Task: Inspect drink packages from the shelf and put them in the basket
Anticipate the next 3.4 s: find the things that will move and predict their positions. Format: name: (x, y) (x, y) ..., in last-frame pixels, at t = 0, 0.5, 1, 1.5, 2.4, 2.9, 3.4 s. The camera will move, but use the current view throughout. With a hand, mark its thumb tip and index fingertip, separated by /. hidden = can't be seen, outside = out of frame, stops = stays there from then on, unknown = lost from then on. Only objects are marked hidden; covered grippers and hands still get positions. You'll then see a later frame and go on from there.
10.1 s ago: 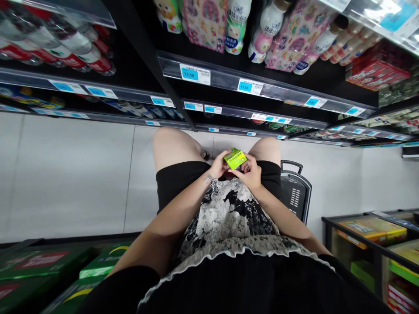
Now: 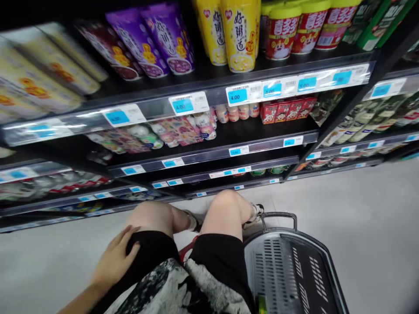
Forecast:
small green drink carton: hidden hidden (296, 313) outside outside hidden outside
left hand: (135, 237)/(137, 229) (133, 246)/(135, 233) (145, 247)/(154, 233) outside unknown

